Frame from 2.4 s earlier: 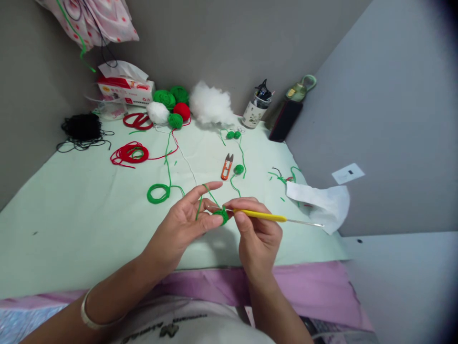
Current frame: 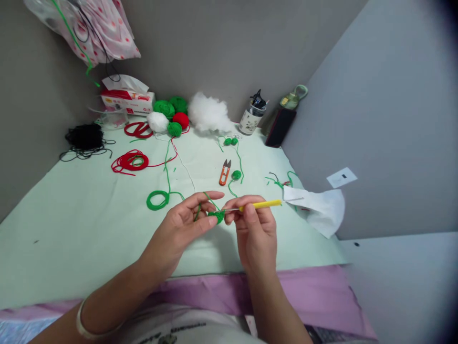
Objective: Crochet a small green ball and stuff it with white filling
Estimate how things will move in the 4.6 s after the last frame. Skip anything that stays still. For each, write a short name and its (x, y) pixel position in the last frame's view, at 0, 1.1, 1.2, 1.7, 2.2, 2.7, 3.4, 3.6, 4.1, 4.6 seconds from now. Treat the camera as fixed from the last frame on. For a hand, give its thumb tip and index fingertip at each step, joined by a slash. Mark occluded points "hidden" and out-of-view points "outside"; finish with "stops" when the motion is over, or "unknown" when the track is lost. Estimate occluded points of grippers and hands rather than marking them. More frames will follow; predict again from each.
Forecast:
yellow-handled crochet hook: (263, 204) (245, 243) (235, 256) (259, 204) (238, 258) (259, 222) (263, 210) (258, 201) (226, 264) (257, 227)
small green crochet piece: (217, 216) (210, 208) (213, 210) (216, 215) (210, 213) (213, 214) (216, 215) (212, 217) (211, 212) (212, 213)
left hand: (221, 214)/(223, 196) (220, 207)/(219, 187) (217, 204)/(220, 190) (217, 211)/(221, 196) (215, 213)/(214, 191) (219, 213)/(220, 195) (218, 214)/(221, 198) (214, 214)/(217, 200) (214, 211)/(214, 192) (218, 212)/(219, 193)
right hand: (247, 203)/(238, 207) (223, 218)/(212, 211) (224, 220)/(213, 213) (239, 201)/(230, 204) (220, 228)/(207, 219) (231, 212)/(221, 209) (237, 206)/(228, 205) (243, 200)/(232, 207) (221, 226)/(205, 222) (225, 215)/(215, 211)

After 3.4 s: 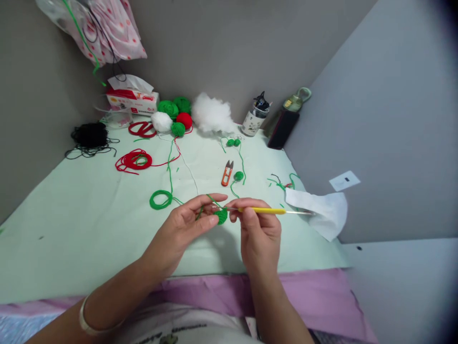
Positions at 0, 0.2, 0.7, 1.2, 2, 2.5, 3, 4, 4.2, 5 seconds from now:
yellow-handled crochet hook: (268, 211) (263, 202) (231, 264) (262, 229) (264, 204) (250, 259) (266, 220) (263, 204) (267, 208) (277, 252)
left hand: (223, 215)/(226, 198) (218, 215)/(222, 201) (219, 212)/(219, 193) (223, 212)/(224, 194) (220, 213)/(224, 199) (221, 215)/(219, 192) (225, 214)/(225, 192) (218, 213)/(222, 199) (217, 215)/(221, 201) (213, 218)/(219, 197)
right hand: (242, 207)/(233, 206) (248, 201)/(237, 208) (225, 226)/(210, 223) (229, 216)/(221, 211) (248, 203)/(236, 207) (225, 229)/(213, 221) (237, 212)/(228, 210) (249, 203)/(237, 207) (250, 207)/(238, 210) (240, 234)/(230, 227)

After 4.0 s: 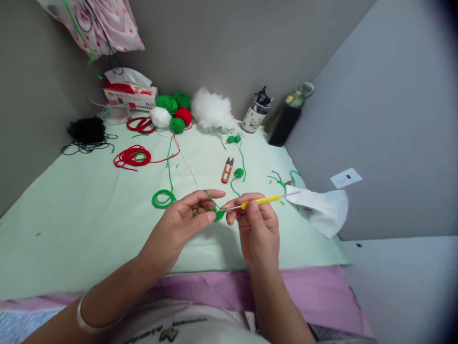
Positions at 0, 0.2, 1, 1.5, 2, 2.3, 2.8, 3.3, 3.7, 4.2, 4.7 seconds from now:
yellow-handled crochet hook: (264, 201) (269, 204) (278, 249) (244, 273) (280, 224) (272, 221) (253, 263) (266, 254) (271, 216) (270, 213) (278, 225)
small green crochet piece: (218, 215) (216, 215) (213, 211) (214, 213) (216, 216) (222, 218) (219, 219) (221, 221) (208, 214) (222, 215) (215, 215)
left hand: (217, 210)/(222, 196) (216, 212)/(221, 198) (212, 214)/(219, 193) (220, 213)/(219, 190) (217, 209)/(219, 187) (226, 216)/(228, 193) (223, 213)/(227, 196) (223, 211)/(229, 198) (213, 209)/(221, 195) (220, 211)/(226, 194) (215, 214)/(219, 198)
right hand: (250, 199)/(237, 204) (251, 203)/(239, 207) (240, 231)/(230, 223) (224, 228)/(213, 221) (253, 216)/(244, 216) (242, 214)/(233, 215) (226, 226)/(218, 219) (230, 225)/(222, 219) (251, 212)/(242, 214) (248, 209)/(237, 211) (249, 218)/(236, 217)

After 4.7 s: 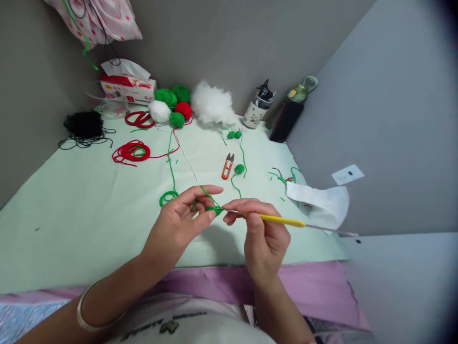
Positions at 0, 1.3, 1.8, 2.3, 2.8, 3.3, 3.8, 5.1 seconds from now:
yellow-handled crochet hook: (281, 220) (268, 197) (261, 229) (256, 219) (271, 207) (266, 219) (274, 197) (240, 265)
left hand: (216, 210)/(220, 193) (222, 215)/(231, 196) (222, 200)/(220, 180) (223, 197)/(218, 173) (227, 205)/(225, 179) (224, 208)/(220, 176) (218, 205)/(221, 181) (224, 207)/(220, 178)
right hand: (251, 213)/(237, 212) (256, 193)/(245, 204) (228, 209)/(218, 202) (232, 203)/(222, 200) (240, 198)/(229, 196) (231, 207)/(224, 205) (255, 194)/(239, 203) (227, 220)/(214, 213)

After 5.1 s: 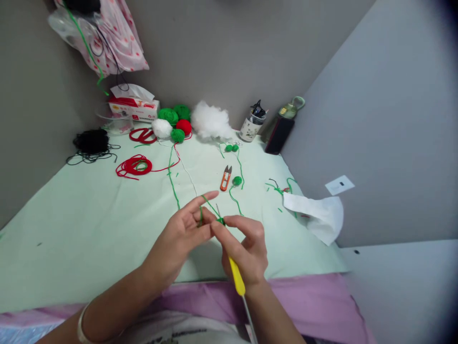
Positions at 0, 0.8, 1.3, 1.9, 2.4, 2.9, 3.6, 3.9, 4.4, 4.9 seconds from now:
yellow-handled crochet hook: (237, 275) (274, 231) (261, 211) (270, 239) (264, 223) (271, 214) (260, 217) (264, 208) (274, 253) (276, 223)
small green crochet piece: (220, 222) (210, 216) (216, 221) (210, 220) (217, 222) (212, 216) (220, 225) (218, 224) (212, 220) (217, 221)
left hand: (221, 220)/(218, 192) (218, 213)/(223, 200) (216, 214)/(224, 204) (216, 221)/(218, 203) (221, 220)/(223, 200) (216, 213)/(222, 201) (222, 223)/(225, 203) (219, 222)/(221, 203) (214, 221)/(216, 202) (222, 217)/(225, 200)
right hand: (224, 232)/(213, 226) (239, 218)/(230, 216) (244, 208)/(234, 213) (234, 226)/(222, 224) (238, 216)/(227, 218) (245, 212)/(235, 213) (235, 213)/(226, 216) (246, 206)/(236, 214) (236, 235)/(223, 229) (248, 217)/(237, 220)

